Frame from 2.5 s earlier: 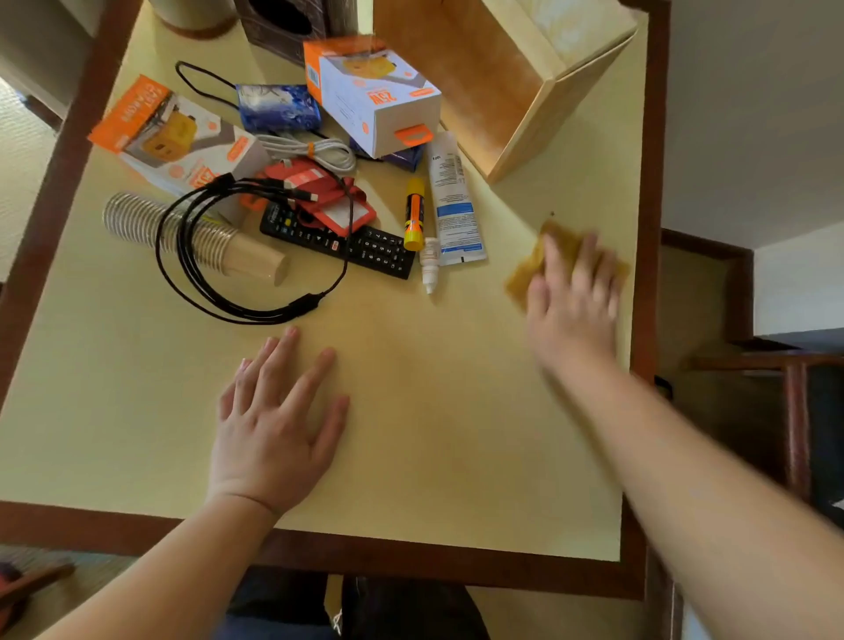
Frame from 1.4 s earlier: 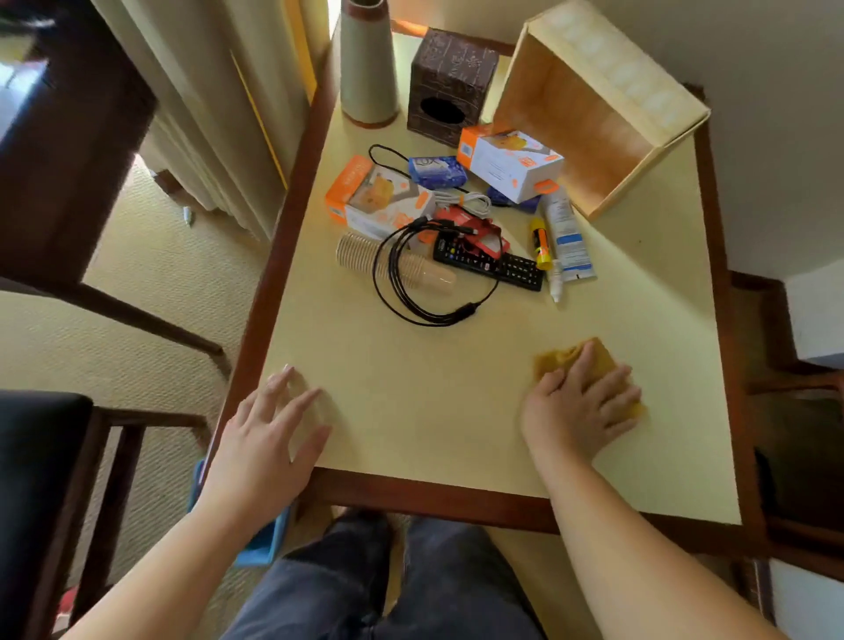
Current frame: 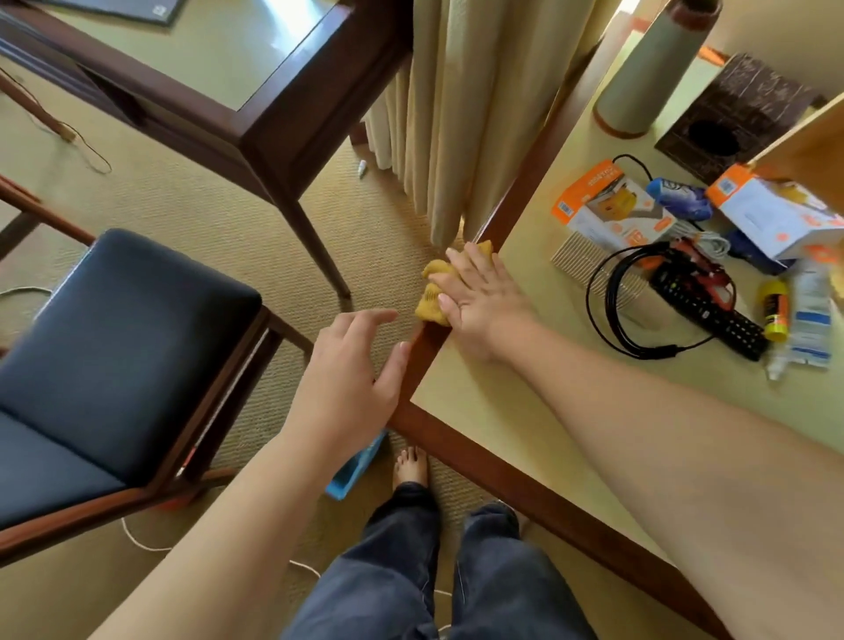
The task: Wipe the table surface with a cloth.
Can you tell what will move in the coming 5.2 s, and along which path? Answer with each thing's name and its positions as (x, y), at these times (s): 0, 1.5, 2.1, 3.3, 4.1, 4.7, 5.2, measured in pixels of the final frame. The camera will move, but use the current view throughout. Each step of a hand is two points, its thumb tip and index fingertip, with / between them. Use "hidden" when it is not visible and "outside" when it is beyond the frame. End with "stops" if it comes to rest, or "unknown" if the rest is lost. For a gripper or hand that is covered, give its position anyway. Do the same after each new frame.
yellow cloth: (446, 280) outside outside outside (519, 366) (406, 331) (481, 217)
left hand: (406, 343)/(393, 308) (627, 403)/(589, 363) (624, 406)/(584, 365) (618, 400)/(583, 363) (491, 420)/(471, 381) (385, 360)/(366, 319) (376, 345)/(361, 304)
right hand: (442, 292)/(433, 267) outside outside outside (516, 393)/(503, 344) (395, 362)/(393, 334) (470, 212)/(478, 205)

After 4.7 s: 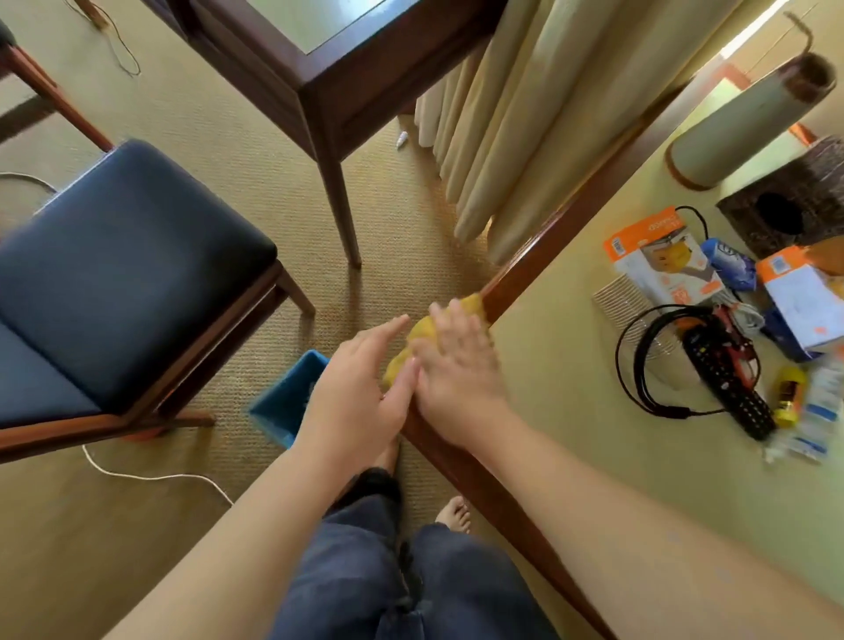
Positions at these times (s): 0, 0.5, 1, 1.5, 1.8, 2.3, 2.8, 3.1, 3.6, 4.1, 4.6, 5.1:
yellow cloth: (433, 333) (531, 234) (477, 432) outside outside outside outside (792, 616) outside outside outside outside
left hand: (415, 363)/(404, 316) (411, 347)/(403, 300) (481, 357)/(477, 331) (625, 464)/(619, 441) (720, 555)/(719, 531) (746, 576)/(742, 537) (745, 571)/(743, 535) (744, 563)/(748, 538) (718, 498)/(708, 471) (719, 494)/(709, 471) (727, 502)/(717, 475) outside/(814, 465)
right hand: (415, 362)/(416, 331) (522, 227)/(529, 220) (440, 470)/(440, 415) outside outside outside outside outside/(792, 596) outside outside outside outside

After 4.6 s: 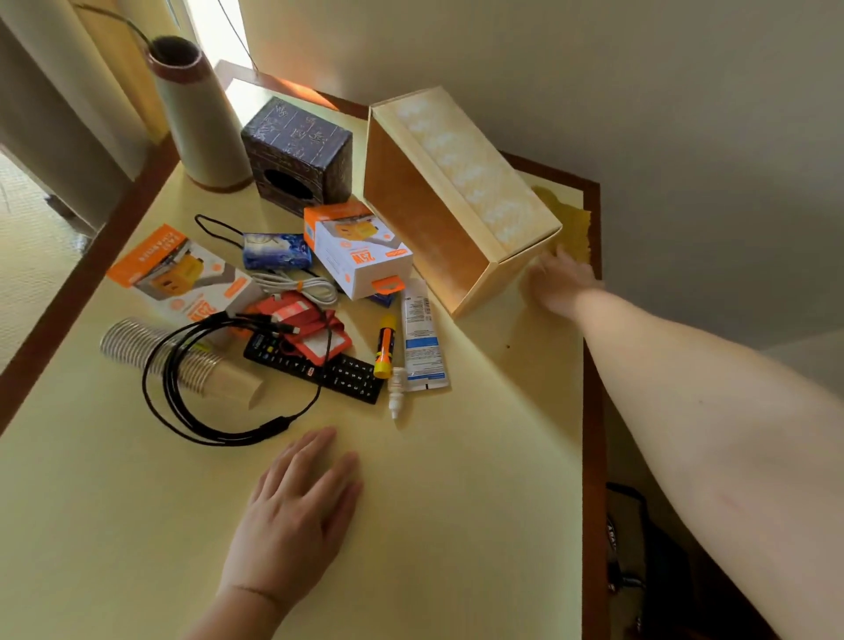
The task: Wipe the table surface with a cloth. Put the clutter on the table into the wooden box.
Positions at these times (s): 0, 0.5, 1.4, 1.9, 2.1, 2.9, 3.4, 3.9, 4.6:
wooden box: (455, 198) (455, 198) (500, 157) (250, 545) (220, 595) (232, 578) (199, 600) (206, 609) (180, 625)
orange and white charger box: (357, 247) (357, 247) (357, 247) (357, 247) (357, 247) (336, 237) (253, 241) (107, 617) (128, 596)
left hand: (353, 492)/(351, 463) (358, 395)/(333, 431) (425, 48)/outside outside/(21, 423) (7, 576)/(30, 518) (67, 499)/(89, 462) (26, 497)/(80, 466) (47, 486)/(80, 470) (17, 486)/(82, 452)
right hand: (541, 271)/(542, 250) (532, 319)/(546, 296) (598, 202)/(674, 174) (425, 471)/(400, 474) (355, 496)/(354, 518) (301, 270)/(374, 217) (226, 320)/(266, 183) outside (163, 619)/(91, 591)

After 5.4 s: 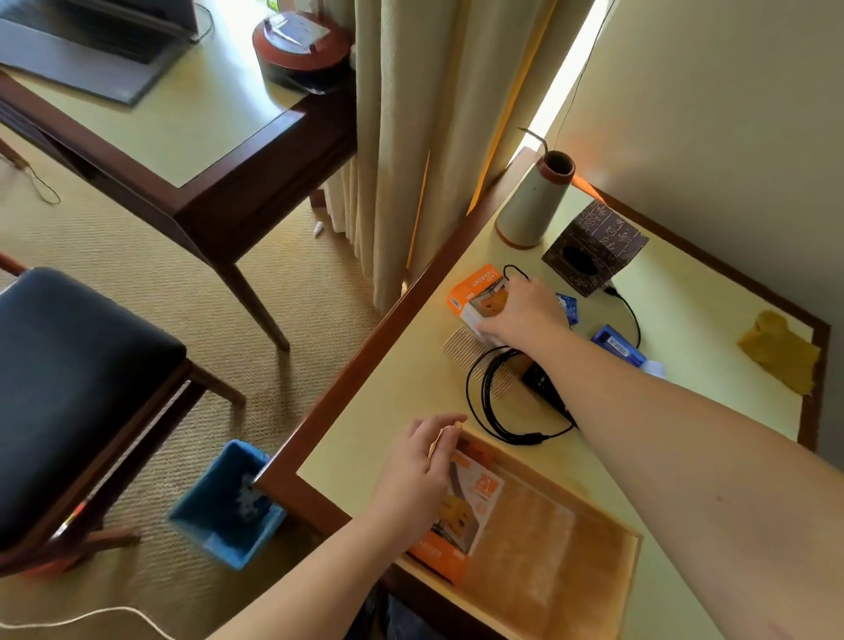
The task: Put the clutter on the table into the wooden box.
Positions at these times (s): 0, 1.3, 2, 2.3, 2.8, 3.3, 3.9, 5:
orange and white charger box: (485, 302) (531, 559) stops
white and blue tube: (653, 369) (653, 369) (653, 369) (651, 405) (743, 446) (647, 635) (582, 603) hidden
left hand: (453, 423)/(468, 414) (517, 556)/(526, 505) (515, 575)/(523, 497) (527, 560)/(527, 492) (546, 563)/(532, 510) (537, 564)/(528, 497) (537, 564)/(531, 498) (553, 561)/(524, 493)
right hand: (478, 325)/(505, 288) (559, 574)/(540, 541) (667, 465)/(664, 453) (650, 427)/(671, 435) (766, 453)/(774, 439) (681, 589)/(676, 601) (602, 559)/(601, 549) (558, 587)/(557, 519)

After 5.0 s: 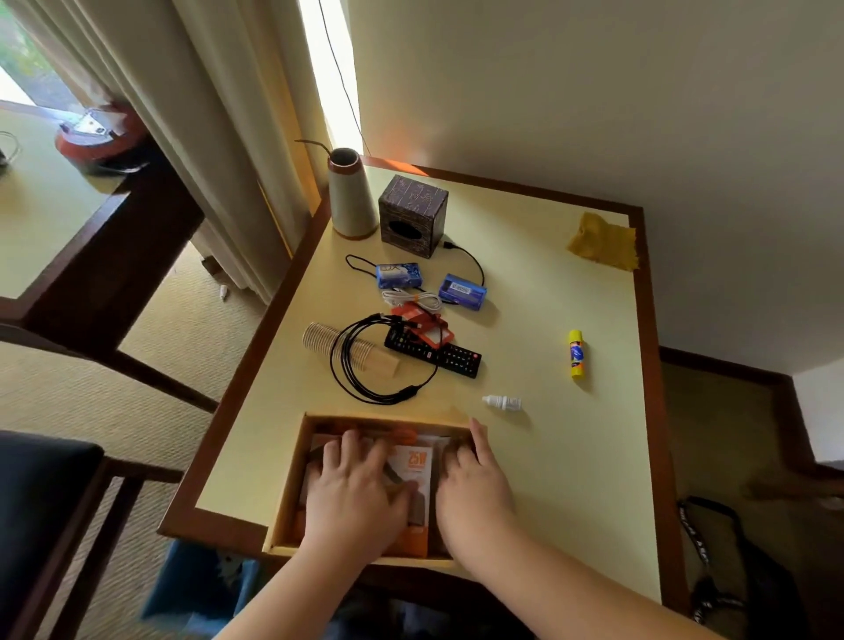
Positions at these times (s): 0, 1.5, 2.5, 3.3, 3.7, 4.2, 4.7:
yellow glue stick: (576, 354) (557, 353) (437, 516) stops
small white dropper bottle: (502, 402) (502, 402) (502, 402) (502, 393) (449, 466) (436, 452) (438, 453)
left hand: (416, 481)/(390, 437) (462, 506)/(465, 490) (391, 507)/(389, 483) (438, 498)/(428, 475) (461, 527)/(451, 505) (455, 521)/(446, 512) (455, 520)/(448, 511)
right hand: (437, 502)/(428, 448) (554, 356)/(562, 350) (457, 499)/(448, 495) (505, 393)/(508, 390) (457, 462)/(455, 453) (451, 459)/(450, 460) (460, 481)/(457, 477)

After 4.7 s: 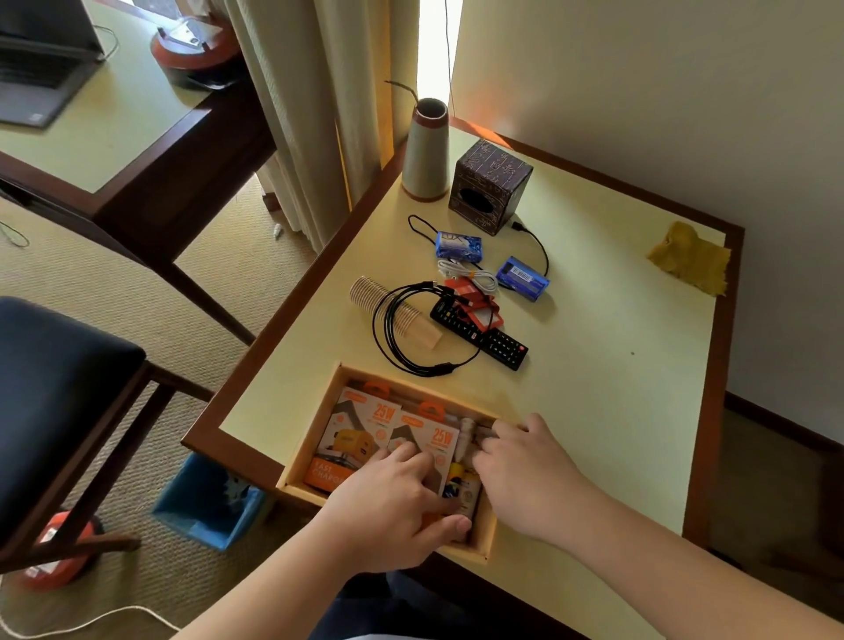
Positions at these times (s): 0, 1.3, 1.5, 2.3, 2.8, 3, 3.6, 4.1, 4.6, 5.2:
blue Lux soap bar: (522, 278) (519, 275) (519, 276) (473, 449) (470, 438) (472, 438) (445, 438) (457, 444) (466, 448) (466, 448)
left hand: (473, 512)/(464, 499) (421, 463)/(410, 434) (419, 457)/(409, 434) (404, 462)/(408, 432) (377, 432)/(377, 384) (375, 432)/(376, 389) (373, 429)/(372, 391) (372, 426)/(374, 389) (371, 422)/(377, 385) (373, 420)/(364, 351)
right hand: (483, 472)/(480, 467) (522, 296)/(527, 267) (519, 294)/(532, 274) (455, 453)/(476, 435) (458, 451)/(486, 432) (464, 446)/(484, 436) (427, 457)/(460, 432) (438, 451)/(471, 443) (476, 398)/(492, 413) (455, 260)/(453, 238)

